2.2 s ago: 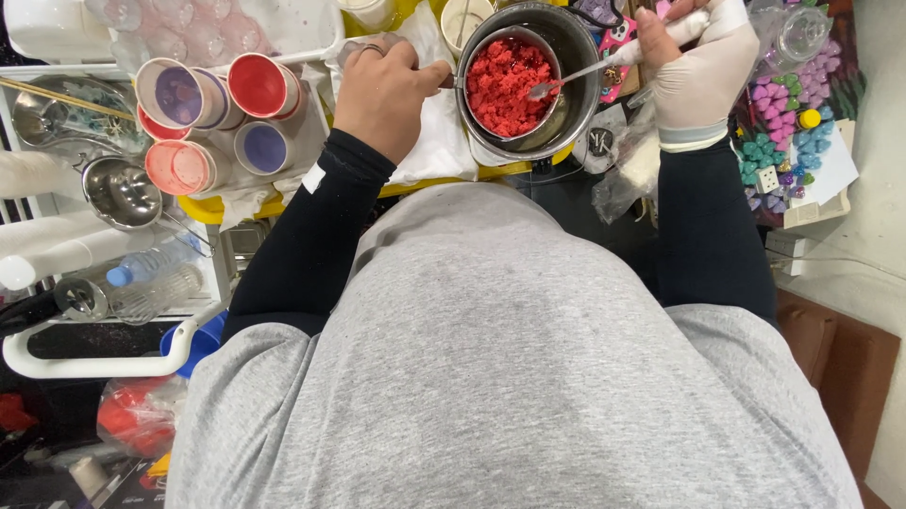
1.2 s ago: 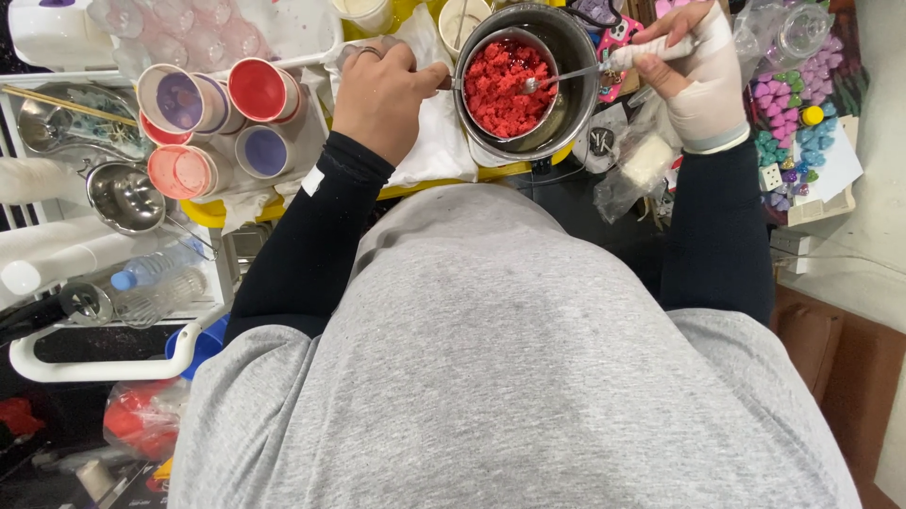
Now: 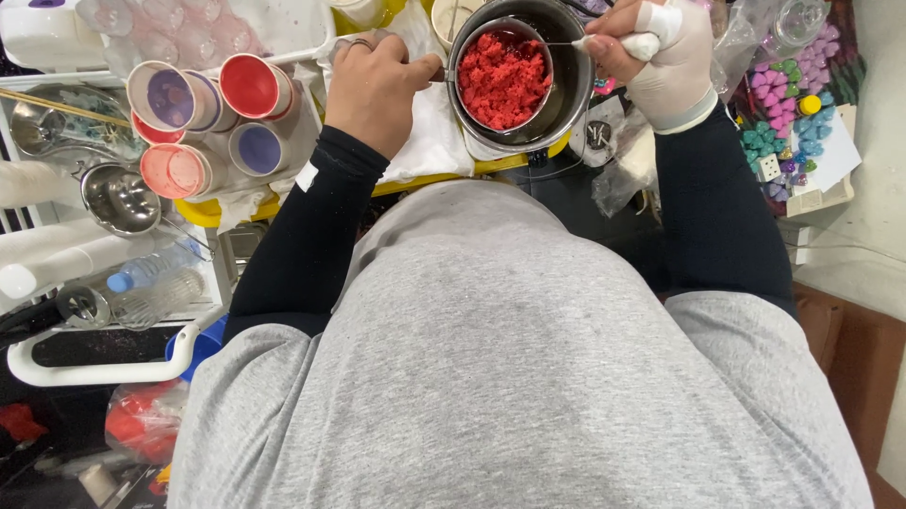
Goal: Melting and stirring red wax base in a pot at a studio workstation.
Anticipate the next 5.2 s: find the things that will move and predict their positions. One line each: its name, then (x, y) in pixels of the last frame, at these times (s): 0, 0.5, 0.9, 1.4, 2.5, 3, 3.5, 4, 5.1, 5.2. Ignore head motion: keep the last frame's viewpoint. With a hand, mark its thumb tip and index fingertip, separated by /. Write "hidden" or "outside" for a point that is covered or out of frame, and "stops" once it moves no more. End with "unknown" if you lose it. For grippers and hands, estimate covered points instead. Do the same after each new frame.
metal spoon with white-wrapped handle: (583, 44) (575, 91) (559, 87) (574, 86) (550, 88) (538, 98) (517, 127) (530, 125) (543, 110) (542, 113)
right hand: (592, 44)/(599, 51) (587, 54)/(588, 79) (558, 73)/(573, 85) (583, 62)/(591, 88) (537, 88)/(548, 92) (528, 98)/(536, 100) (510, 134)/(521, 129) (523, 124)/(538, 127) (531, 135)/(548, 123) (532, 137)/(548, 126)

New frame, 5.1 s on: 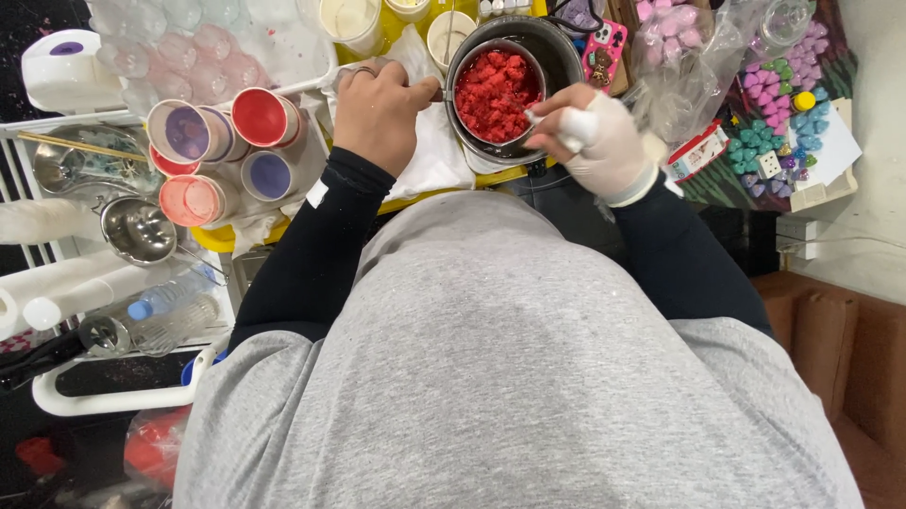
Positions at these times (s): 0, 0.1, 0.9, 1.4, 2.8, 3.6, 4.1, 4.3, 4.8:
metal spoon with white-wrapped handle: (538, 122) (536, 124) (543, 110) (557, 95) (549, 112) (547, 106) (567, 90) (572, 86) (553, 107)
right hand: (527, 145)/(543, 133) (528, 148)/(544, 136) (540, 133)/(555, 124) (542, 112)/(564, 109) (540, 128)/(562, 122) (536, 112)/(559, 107) (583, 48)/(585, 60) (599, 40)/(598, 57) (546, 119)/(561, 113)

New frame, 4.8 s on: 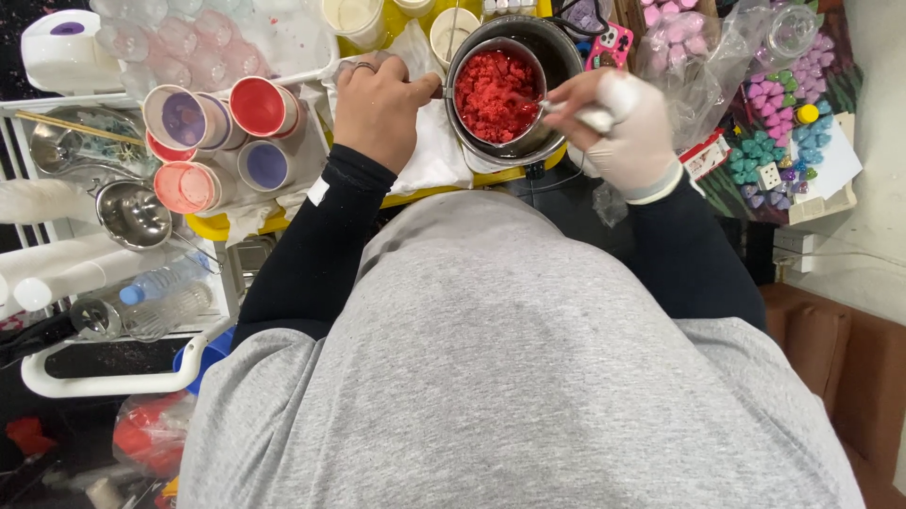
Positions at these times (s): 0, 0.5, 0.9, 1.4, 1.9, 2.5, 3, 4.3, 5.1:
metal spoon with white-wrapped handle: (558, 109) (537, 107) (534, 131) (563, 96) (559, 79) (555, 122) (553, 111) (569, 87) (554, 96)
right hand: (550, 121)/(565, 115) (524, 116)/(544, 116) (530, 130)/(551, 130) (554, 93)/(577, 99) (565, 57)/(590, 55) (543, 131)/(574, 122) (543, 120)/(570, 115) (579, 48)/(599, 47) (544, 89)/(564, 91)

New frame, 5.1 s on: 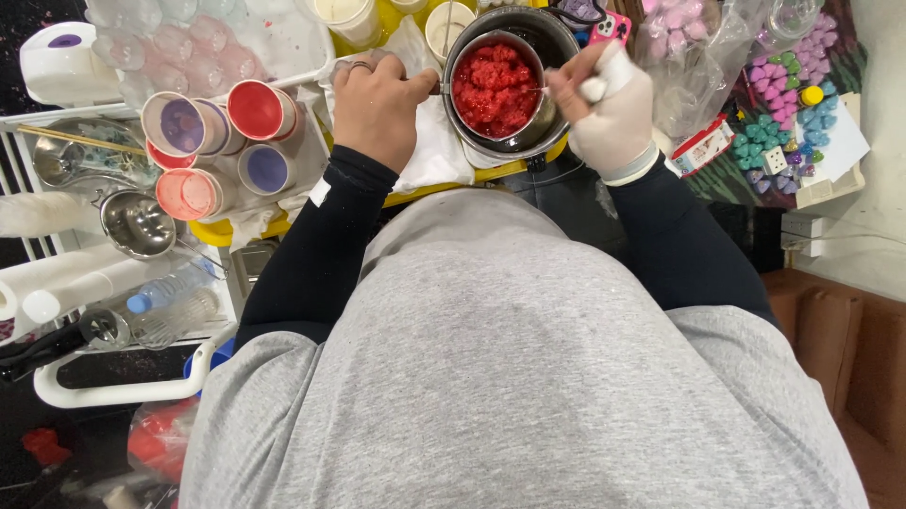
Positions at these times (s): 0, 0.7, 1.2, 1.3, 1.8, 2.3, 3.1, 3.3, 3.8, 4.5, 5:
metal spoon with white-wrapped handle: (558, 89) (560, 82) (544, 98) (540, 120) (554, 89) (565, 79) (542, 94) (567, 90) (549, 109) (565, 87) (559, 85)
right hand: (547, 82)/(567, 84) (579, 63)/(600, 65) (536, 113)/(565, 111) (532, 127)/(560, 126) (544, 101)/(578, 92) (570, 41)/(589, 38) (532, 101)/(552, 90) (566, 89)/(588, 92) (535, 121)/(553, 117) (580, 73)/(607, 77) (565, 56)/(586, 62)

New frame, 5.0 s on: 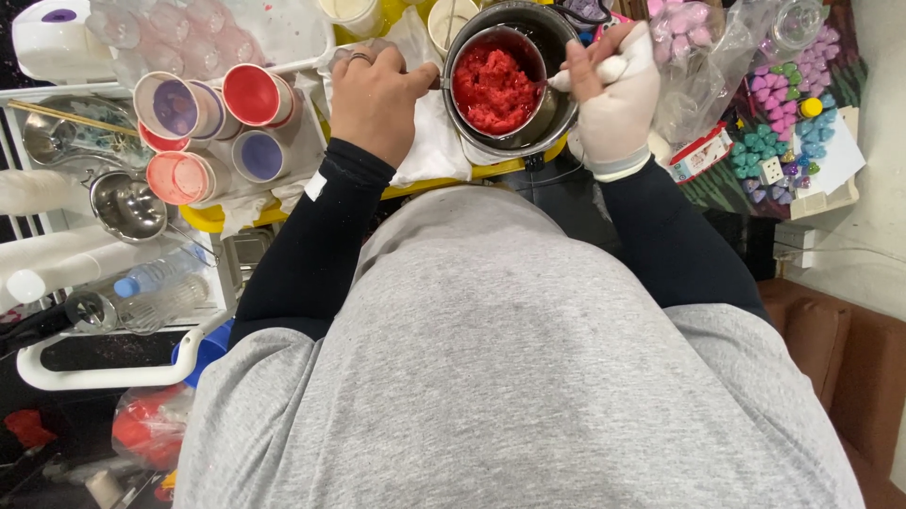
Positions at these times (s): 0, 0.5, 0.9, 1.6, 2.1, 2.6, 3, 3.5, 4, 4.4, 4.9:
metal spoon with white-wrapped handle: (563, 81) (548, 86) (565, 99) (550, 74) (520, 100) (507, 126) (529, 86) (565, 38) (515, 134) (516, 71) (515, 113)
left hand: (406, 87)/(432, 78) (405, 87)/(435, 73) (406, 88)/(432, 70) (392, 83)/(357, 55) (400, 77)/(384, 66) (404, 79)/(386, 68) stops
right hand: (571, 51)/(592, 59) (536, 90)/(563, 85) (568, 98)/(593, 102) (544, 80)/(570, 64) (510, 115)/(522, 103) (501, 129)/(515, 124) (524, 91)/(537, 77) (548, 35)/(564, 40) (505, 132)/(523, 124) (500, 84)/(522, 72) (506, 123)/(523, 113)

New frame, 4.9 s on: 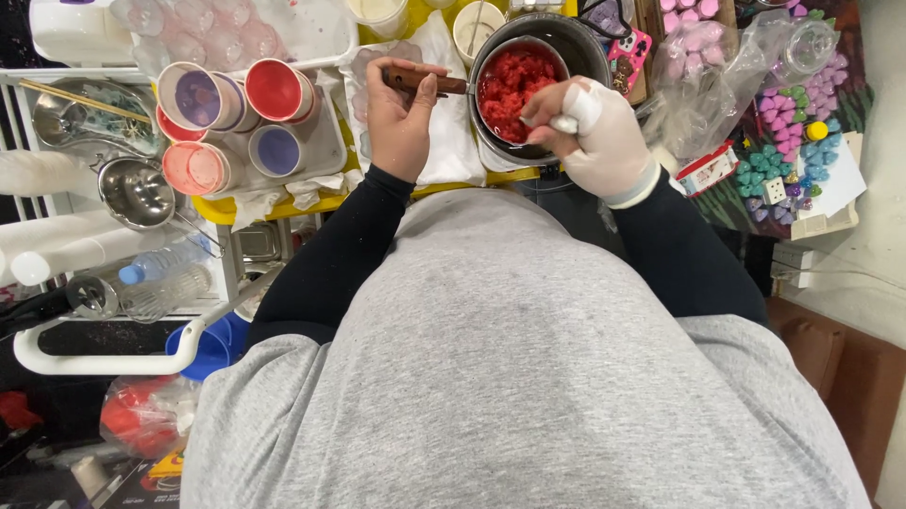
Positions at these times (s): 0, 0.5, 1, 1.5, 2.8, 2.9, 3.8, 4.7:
metal spoon with white-wrapped handle: (535, 120) (569, 110) (535, 74) (566, 116) (541, 79) (556, 76) (561, 120) (606, 82)
right hand: (526, 130)/(543, 121) (559, 104)/(573, 99) (524, 83)/(543, 77) (558, 117)/(571, 112) (526, 88)/(547, 78) (542, 83)/(558, 76) (553, 122)/(562, 118) (608, 94)/(626, 82)

